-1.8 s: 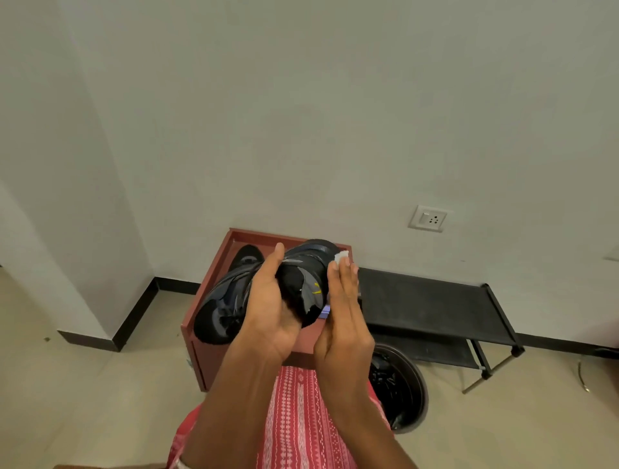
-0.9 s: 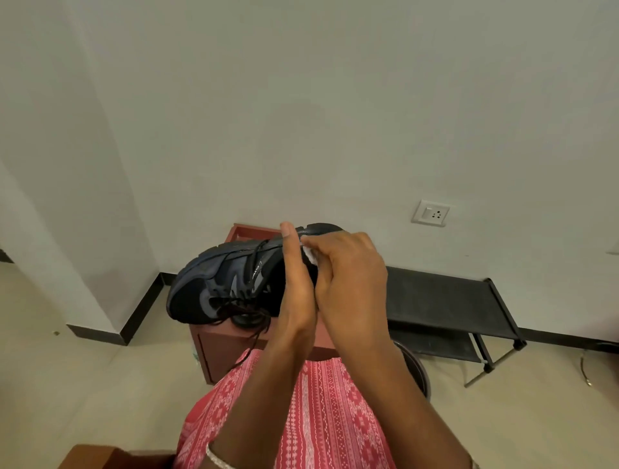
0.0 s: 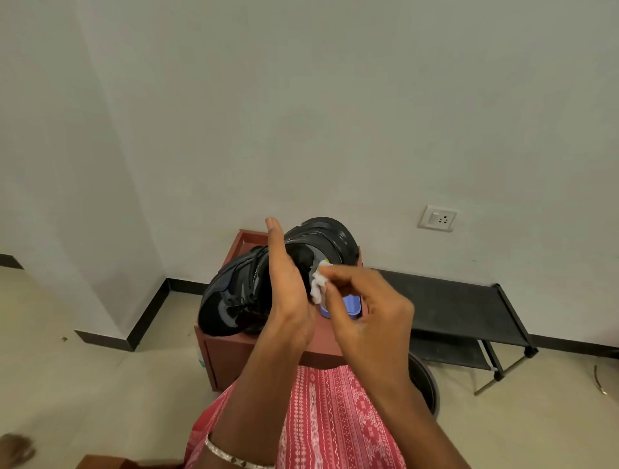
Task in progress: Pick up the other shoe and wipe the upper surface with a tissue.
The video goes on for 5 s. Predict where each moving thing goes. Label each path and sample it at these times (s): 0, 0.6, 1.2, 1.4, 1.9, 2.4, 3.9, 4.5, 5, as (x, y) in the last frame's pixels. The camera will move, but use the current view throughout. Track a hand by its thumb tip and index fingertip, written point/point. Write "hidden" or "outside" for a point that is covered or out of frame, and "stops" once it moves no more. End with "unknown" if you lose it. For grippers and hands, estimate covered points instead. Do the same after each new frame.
black sneaker: (263, 278) (265, 279) (308, 258) (306, 255) (309, 258) (313, 257) (332, 272) (337, 268) (328, 273)
white tissue: (318, 284) (331, 272) (339, 235) (329, 262) (346, 248) (335, 232) (337, 230) (365, 224) (332, 247)
left hand: (279, 219)/(335, 246) (275, 219)/(333, 237) (306, 216)/(337, 225) (298, 215)/(325, 222) (290, 220)/(322, 227) (302, 218)/(327, 216) (330, 227)/(354, 228) (312, 213)/(350, 216) (297, 215)/(350, 232)
right hand: (325, 284)/(326, 266) (337, 272)/(338, 259) (354, 235)/(346, 224) (342, 271)/(333, 260) (364, 263)/(350, 251) (345, 234)/(339, 223) (349, 224)/(343, 221) (382, 230)/(367, 219) (342, 254)/(331, 241)

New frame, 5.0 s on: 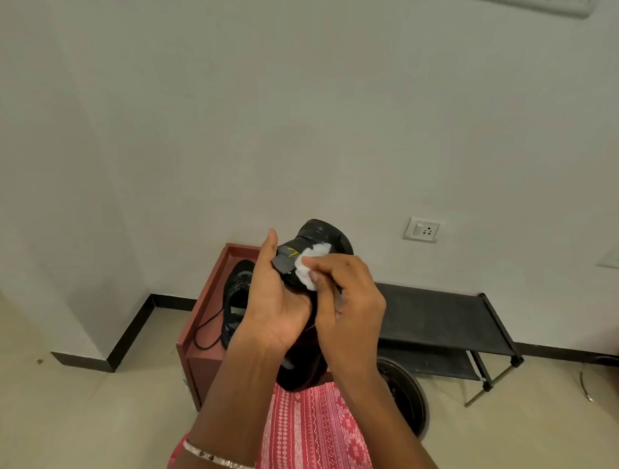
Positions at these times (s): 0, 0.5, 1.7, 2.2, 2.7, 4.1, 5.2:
black sneaker: (308, 290) (298, 280) (289, 259) (288, 253) (293, 266) (290, 272) (297, 261)
white tissue: (309, 264) (291, 241) (306, 215) (316, 246) (324, 276) (291, 234) (323, 234)
black shoelace: hidden hidden hidden (282, 341) (282, 354) (286, 352) hidden
left hand: (276, 232)/(329, 249) (270, 223)/(314, 234) (269, 210)/(310, 212) (251, 216)/(291, 212) (244, 226)/(280, 217) (255, 236)/(293, 228) (271, 227)/(314, 223)
right hand: (320, 272)/(308, 258) (300, 260)/(292, 249) (291, 253)/(296, 219) (305, 280)/(311, 244) (308, 313)/(320, 273) (292, 263)/(285, 234) (315, 263)/(312, 232)

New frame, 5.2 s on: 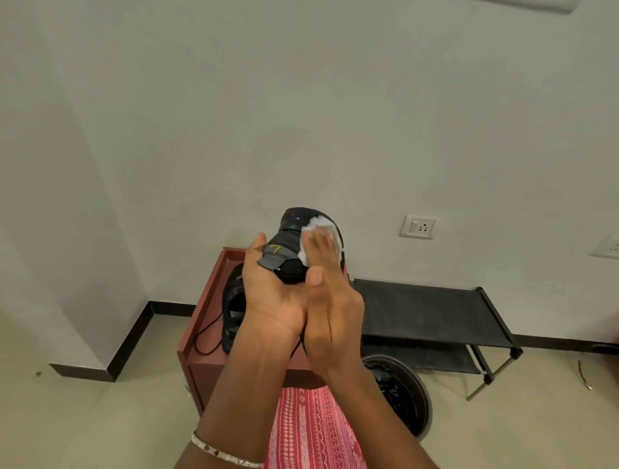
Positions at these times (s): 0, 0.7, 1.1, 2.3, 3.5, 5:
black sneaker: (295, 263) (292, 267) (298, 277) (307, 277) (304, 282) (307, 272)
white tissue: (320, 236) (318, 230) (336, 280) (342, 271) (331, 289) (329, 253)
left hand: (268, 230)/(311, 225) (261, 239)/(307, 231) (254, 241)/(277, 237) (266, 243)/(294, 234) (265, 242)/(284, 237) (266, 234)/(289, 226)
right hand: (314, 265)/(310, 234) (308, 256)/(303, 227) (331, 304)/(331, 274) (325, 301)/(332, 265) (335, 302)/(329, 284) (331, 265)/(327, 259)

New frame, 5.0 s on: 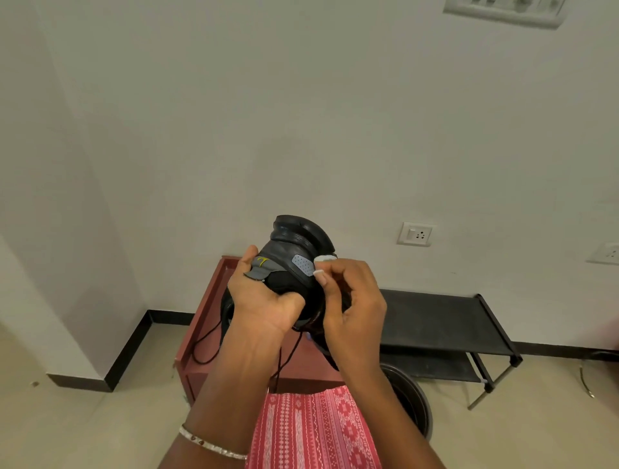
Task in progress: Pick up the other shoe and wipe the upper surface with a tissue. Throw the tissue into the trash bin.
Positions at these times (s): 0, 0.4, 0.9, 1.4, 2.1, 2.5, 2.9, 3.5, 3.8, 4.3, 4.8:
black sneaker: (302, 280) (293, 281) (299, 279) (297, 277) (297, 282) (304, 282) (311, 289) (280, 294) (280, 311) (281, 317) (281, 317)
white tissue: (323, 262) (306, 272) (305, 295) (306, 266) (311, 256) (341, 306) (389, 310) (352, 332) (337, 335) (370, 333) (398, 388)
black shoelace: (287, 354) (290, 355) (281, 355) (282, 350) (289, 355) (278, 353) (273, 341) (279, 281) (279, 296) stops
left hand: (262, 243)/(284, 235) (256, 249)/(285, 240) (246, 246)/(262, 239) (245, 232)/(263, 241) (259, 247)/(280, 236) (266, 238)/(280, 237) (338, 258)/(334, 270) (290, 329)/(279, 317) (290, 341)/(280, 330) (354, 320)/(356, 325) (377, 363)/(385, 366)
right hand: (325, 273)/(321, 268) (304, 281)/(301, 272) (301, 305)/(298, 300) (310, 274)/(307, 263) (315, 255)/(311, 248) (344, 317)/(338, 309) (390, 310)/(390, 305) (353, 330)/(352, 325) (339, 333)/(336, 327) (369, 335)/(373, 325) (398, 390)/(402, 383)

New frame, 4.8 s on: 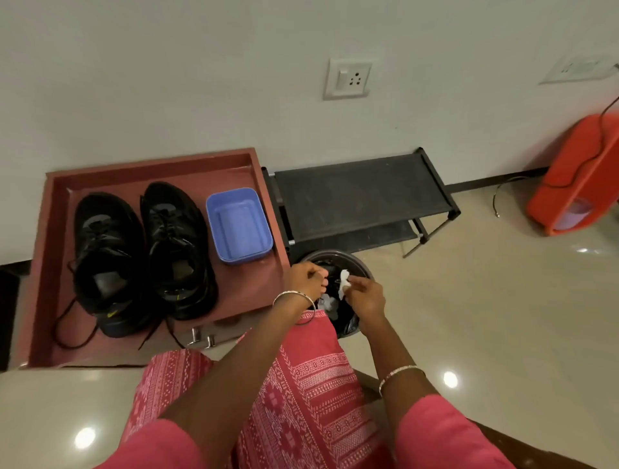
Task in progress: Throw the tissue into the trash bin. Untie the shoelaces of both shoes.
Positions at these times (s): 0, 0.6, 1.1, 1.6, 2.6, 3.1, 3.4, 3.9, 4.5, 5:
white tissue: (343, 283) (322, 312) (322, 312) hidden hidden hidden hidden hidden hidden hidden
black shoelace: (170, 230) (170, 230) (170, 230) (168, 229) (180, 244) (167, 233) (170, 231) (170, 230) stops
left hand: (317, 275)/(327, 277) (273, 266)/(281, 267) (144, 272)/(154, 261) (160, 250)/(151, 236) (152, 234)/(148, 248) (130, 232)/(131, 225) (140, 239)/(151, 231) (144, 241)/(155, 230) (152, 237)/(156, 229) (159, 231)/(160, 229)
right hand: (344, 291)/(347, 281) (334, 272)/(326, 262) (215, 275)/(205, 273) (171, 221)/(176, 227) (199, 232)/(198, 223) (181, 231)/(177, 231) (173, 228)/(166, 227) (178, 225)/(169, 228) (182, 224)/(173, 228) (179, 225)/(175, 225)

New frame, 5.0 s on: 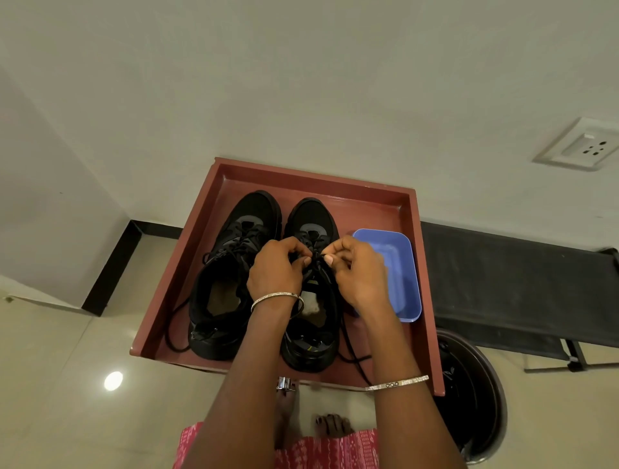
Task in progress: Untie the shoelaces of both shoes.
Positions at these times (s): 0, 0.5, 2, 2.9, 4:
left hand: (306, 255)/(309, 254) (305, 254)/(309, 252) (313, 280)/(288, 241) (305, 263)/(306, 259) (299, 262)/(303, 259)
right hand: (329, 255)/(326, 254) (336, 267)/(327, 254) (329, 252)/(322, 253) (326, 262)/(321, 257) (324, 266)/(322, 258)

